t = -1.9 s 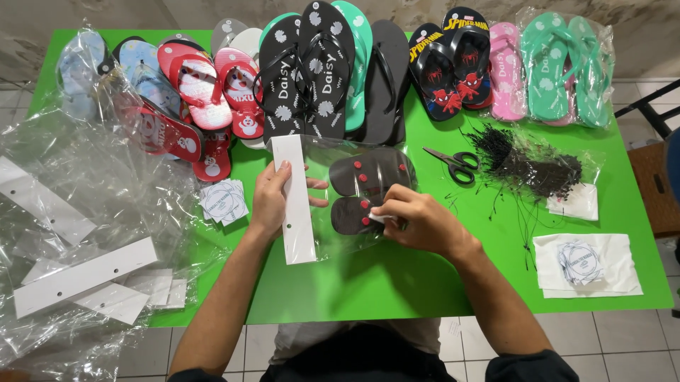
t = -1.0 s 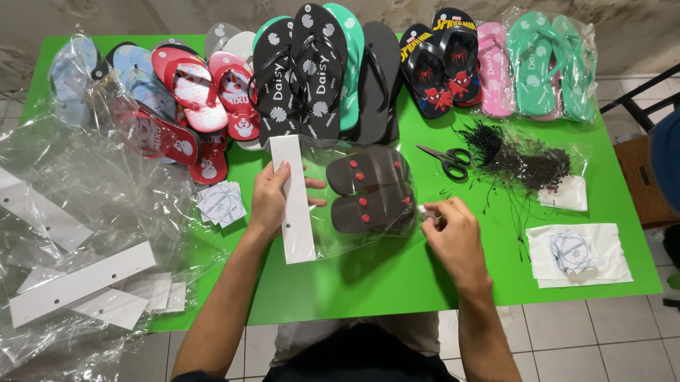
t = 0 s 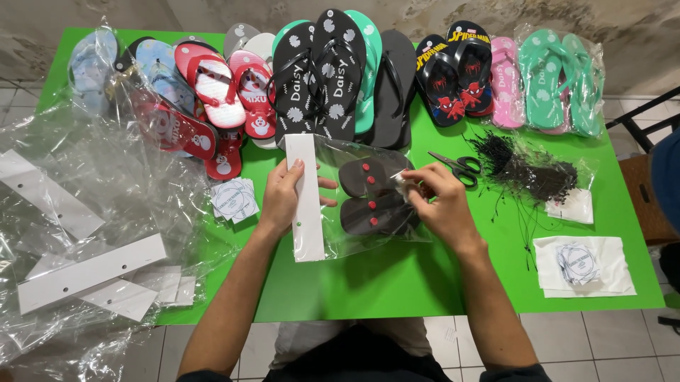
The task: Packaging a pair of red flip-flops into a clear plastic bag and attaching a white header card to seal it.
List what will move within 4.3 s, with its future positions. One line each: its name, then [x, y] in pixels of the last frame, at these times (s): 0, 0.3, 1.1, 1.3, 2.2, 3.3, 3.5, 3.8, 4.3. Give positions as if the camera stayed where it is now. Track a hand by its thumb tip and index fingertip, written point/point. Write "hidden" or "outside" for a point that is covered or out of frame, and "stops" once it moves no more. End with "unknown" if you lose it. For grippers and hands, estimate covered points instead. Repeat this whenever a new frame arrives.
clear bag with white header containing red flip-flops: [361, 197] [361, 197] [359, 201] [349, 200] [392, 218] [383, 226] stops
crumpled white tissue: [401, 179] [423, 174] [419, 157] [428, 156] [443, 159] [444, 167] [434, 158] stops
left hand: [298, 162]/[311, 167] [297, 161]/[309, 167] [295, 155]/[308, 162] [290, 150]/[305, 158] [416, 284]/[437, 273] [369, 322]/[375, 306] [357, 312]/[368, 303] [362, 314]/[370, 302] [368, 314]/[372, 300]
right hand: [411, 189]/[402, 175] [433, 182]/[424, 172] [426, 163]/[417, 155] [434, 162]/[429, 151] [423, 159]/[402, 167] [430, 159]/[426, 157] [421, 166]/[418, 165] [438, 164]/[426, 157] [451, 176]/[423, 150]

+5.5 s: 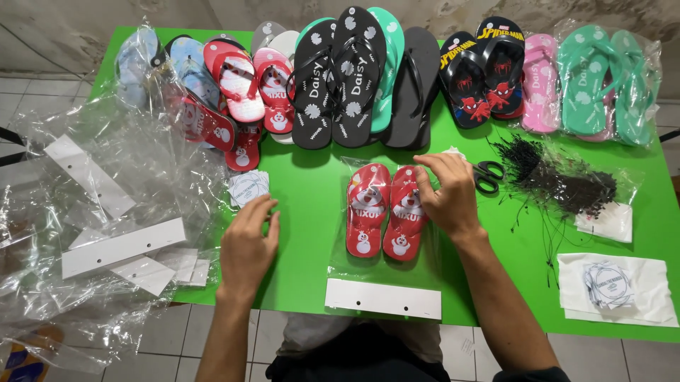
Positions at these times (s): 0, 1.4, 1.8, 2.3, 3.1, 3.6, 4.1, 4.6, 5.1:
clear bag with white header containing red flip-flops: [385, 228] [385, 228] [385, 228] [385, 228] [384, 212] stops
small white printed label card: [250, 187] [250, 185] [290, 190] [361, 238] [403, 263] [437, 253] [410, 281] [397, 300] [376, 304]
left hand: [274, 216]/[275, 206] [260, 203]/[261, 203] [297, 199]/[302, 201] [356, 259]/[361, 266] [389, 299]/[376, 268] [369, 295]/[352, 243] [371, 308]/[357, 272] [370, 295]/[357, 270] [361, 269]/[358, 270]
right hand: [417, 168]/[415, 160] [418, 166]/[412, 165] [412, 168]/[404, 167] [374, 236]/[387, 197] [409, 254]/[419, 232] [442, 255]/[446, 238] [411, 278]/[413, 264] [399, 296]/[393, 288] [380, 303]/[384, 297]

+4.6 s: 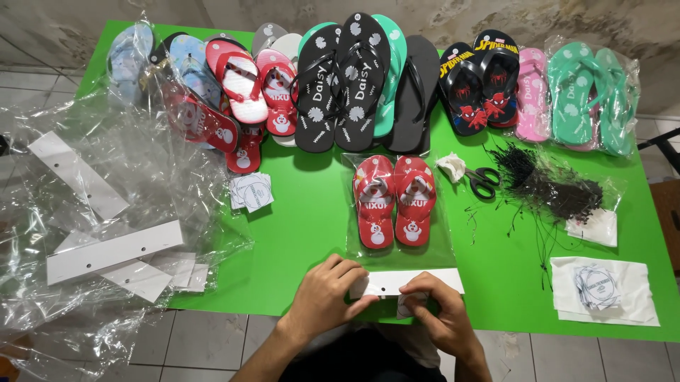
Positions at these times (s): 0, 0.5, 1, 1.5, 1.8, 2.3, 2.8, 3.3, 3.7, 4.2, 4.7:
small white printed label card: [410, 305] [391, 308] [388, 303] [372, 247] [374, 235] [374, 230] [373, 225] [371, 223] stops
left hand: [379, 299]/[364, 275] [372, 273]/[369, 275] [380, 284]/[377, 277] [376, 299]/[375, 292] [378, 304]/[375, 296] [382, 304]/[377, 297] [379, 301]/[375, 295] [369, 297]/[366, 293] [338, 266]/[337, 246] [339, 254]/[330, 224] [334, 242]/[329, 220]
right hand: [409, 300]/[403, 292] [391, 307]/[396, 301] [391, 295]/[379, 289] [374, 255]/[377, 242] [373, 254]/[376, 234] [375, 256]/[376, 229] [374, 266]/[374, 232] [390, 346]/[379, 308] [468, 266]/[463, 251] [439, 247]/[437, 232] [437, 238]/[435, 230]

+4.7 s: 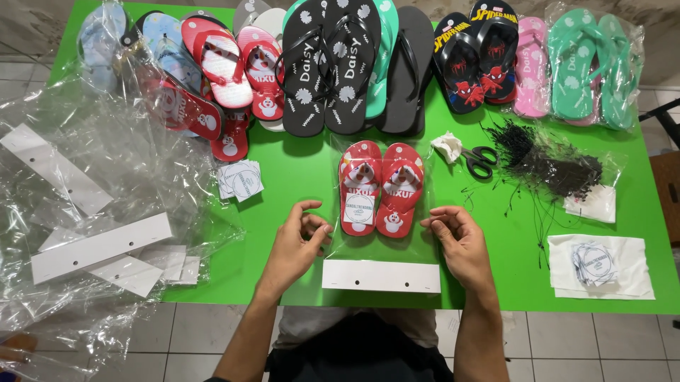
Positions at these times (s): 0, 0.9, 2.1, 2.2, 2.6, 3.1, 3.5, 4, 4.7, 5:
clear bag with white header containing red flip-flops: [381, 207] [381, 209] [385, 199] [384, 202] [377, 201] [375, 202] [373, 205] [372, 205] [372, 203] [370, 198]
small white printed label card: [359, 209] [359, 209] [363, 210] [361, 212] [357, 220] stops
left hand: [327, 229]/[321, 206] [325, 233]/[311, 216] [324, 231]/[301, 222] [325, 233]/[303, 229] [329, 243]/[314, 238] [327, 244]/[316, 237] [328, 240]/[318, 238] [322, 239]/[313, 235] [323, 242]/[315, 236] [325, 243]/[319, 238]
right hand: [433, 221]/[430, 212] [429, 244]/[448, 221] [445, 239]/[461, 246] [444, 245]/[461, 246] [436, 240]/[443, 235] [427, 238]/[434, 228] [437, 231]/[432, 225] [426, 235]/[426, 223] [429, 236]/[428, 225] [429, 240]/[441, 212]

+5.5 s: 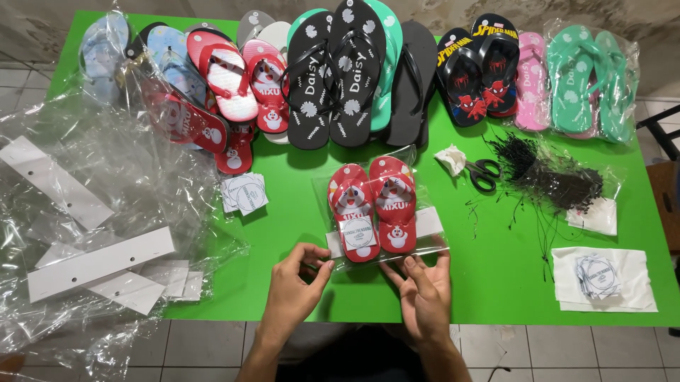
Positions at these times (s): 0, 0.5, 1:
right hand: [407, 261]/[435, 232] [390, 252]/[424, 229] [394, 258]/[421, 229]

